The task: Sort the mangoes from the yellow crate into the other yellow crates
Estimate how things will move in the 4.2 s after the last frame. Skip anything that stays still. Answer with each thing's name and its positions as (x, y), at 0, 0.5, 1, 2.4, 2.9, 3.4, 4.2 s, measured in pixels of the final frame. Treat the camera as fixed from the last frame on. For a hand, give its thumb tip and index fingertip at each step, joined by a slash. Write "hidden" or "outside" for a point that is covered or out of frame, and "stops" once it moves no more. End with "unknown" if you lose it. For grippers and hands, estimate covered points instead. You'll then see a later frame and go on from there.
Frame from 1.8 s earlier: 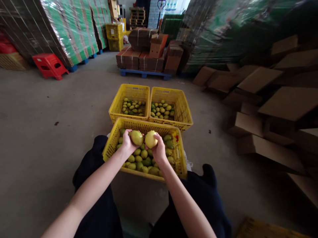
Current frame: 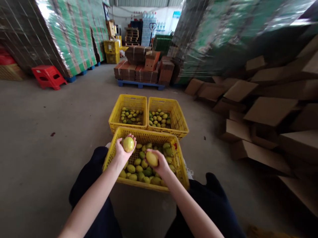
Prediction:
yellow-green mango: (128, 144) (108, 144) (110, 145) (159, 126) hidden hidden hidden
yellow mango: (152, 159) (128, 110) hidden hidden hidden hidden hidden
left hand: (125, 138)/(129, 133) (104, 139)/(109, 133) (105, 140)/(112, 134) (153, 121)/(154, 126) unknown
right hand: (151, 151)/(150, 153) (140, 117)/(134, 121) (154, 154)/(149, 155) (167, 165)/(167, 165) (174, 164)/(174, 162) (169, 161)/(168, 160) (180, 154)/(174, 153)

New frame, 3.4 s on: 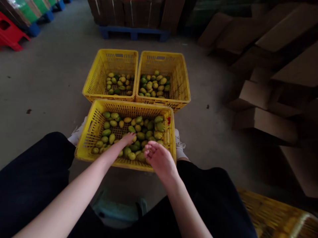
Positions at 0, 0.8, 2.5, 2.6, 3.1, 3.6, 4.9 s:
large yellow-green mango: hidden (156, 138) (162, 151) (161, 151) (154, 141) (141, 134) (135, 135)
pale yellow-green mango: hidden hidden hidden hidden (100, 96) (100, 125) (102, 128)
left hand: (139, 141)/(138, 136) (150, 135)/(149, 127) unknown
right hand: (152, 142)/(152, 142) (167, 134)/(160, 133) (170, 138)/(164, 141) (169, 137)/(163, 140) (158, 132)/(157, 132) (135, 131)/(140, 124) (143, 120)/(133, 128)

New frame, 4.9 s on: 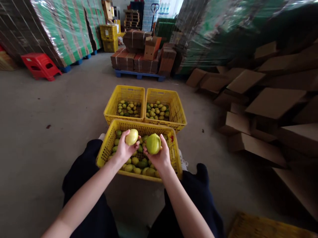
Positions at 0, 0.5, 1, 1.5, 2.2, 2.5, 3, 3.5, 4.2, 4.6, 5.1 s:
large yellow-green mango: (154, 143) (153, 144) (152, 143) (156, 151) (149, 145) (148, 147) (153, 147) (152, 145) (151, 146) (150, 148) (150, 144)
pale yellow-green mango: (131, 137) (132, 137) (131, 137) (131, 145) (131, 136) (130, 137) (131, 143) (132, 138) (129, 139) stops
right hand: (159, 133)/(152, 138) (157, 132)/(150, 136) (157, 134)/(151, 135) (159, 137)/(154, 140) (152, 139)/(147, 136) (151, 140)/(150, 140) (156, 135)/(151, 135) (157, 136)/(151, 133) (156, 138)/(154, 140) (154, 142)/(151, 140) (154, 134)/(147, 137)

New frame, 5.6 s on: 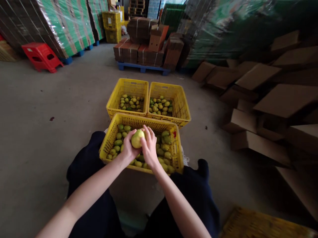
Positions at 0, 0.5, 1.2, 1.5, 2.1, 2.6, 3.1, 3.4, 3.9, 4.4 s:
large yellow-green mango: (145, 134) (136, 130) (134, 135) (133, 137) (139, 134) (135, 134) (133, 131) (131, 135) (137, 144) (135, 132)
pale yellow-green mango: (138, 139) (132, 145) (147, 137) (147, 138) (154, 136) (159, 141) (156, 142) (156, 144) (155, 148) (156, 137)
left hand: (136, 129)/(140, 130) (127, 124)/(137, 122) unknown
right hand: (142, 137)/(143, 127) (129, 151)/(136, 137) (141, 140)/(146, 129) (139, 142)/(146, 130) (146, 137)/(151, 130) (166, 130)/(158, 132) (162, 129)/(156, 132) (161, 129)/(156, 137) (162, 131)/(153, 140) (158, 130)/(152, 130)

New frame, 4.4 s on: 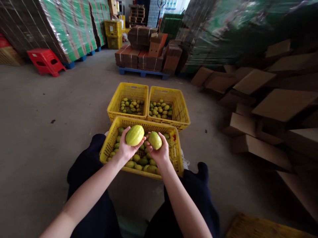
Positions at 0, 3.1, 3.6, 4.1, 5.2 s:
large yellow-green mango: (135, 135) (116, 149) (155, 120) hidden hidden
left hand: (130, 128)/(138, 127) (115, 148)/(119, 144) (147, 115)/(151, 120) (133, 157)/(132, 157) (148, 148)/(149, 140)
right hand: (157, 133)/(151, 132) (151, 174)/(151, 173) (161, 187)/(161, 177) (160, 186)/(159, 176) (154, 150)/(155, 140)

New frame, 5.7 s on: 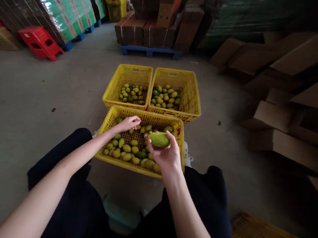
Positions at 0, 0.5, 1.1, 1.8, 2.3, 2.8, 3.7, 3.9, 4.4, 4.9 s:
long green mango: (158, 139) (174, 143) (151, 142) (151, 143) (155, 133) (156, 148) (146, 150) (148, 146) (153, 138) (150, 142)
small yellow mango: hidden hidden (127, 122) (116, 125) (128, 130) (125, 134) (131, 140) (133, 139) (134, 136) (130, 135)
left hand: (139, 125)/(140, 124) (136, 131)/(137, 130) (126, 114)/(133, 120) (111, 129)/(125, 118) (128, 133)/(135, 125) (129, 145)/(127, 123) (129, 129)/(137, 135) (132, 129)/(137, 136) (132, 148)/(134, 127) (126, 126)/(137, 126)
right hand: (164, 130)/(159, 133) (179, 136)/(175, 137) (148, 141)/(153, 137) (150, 132)/(149, 136) (163, 132)/(156, 127) (144, 149)/(160, 135) (147, 141)/(146, 141) (148, 133)/(144, 139) (147, 146)/(160, 130) (149, 136)/(150, 132)

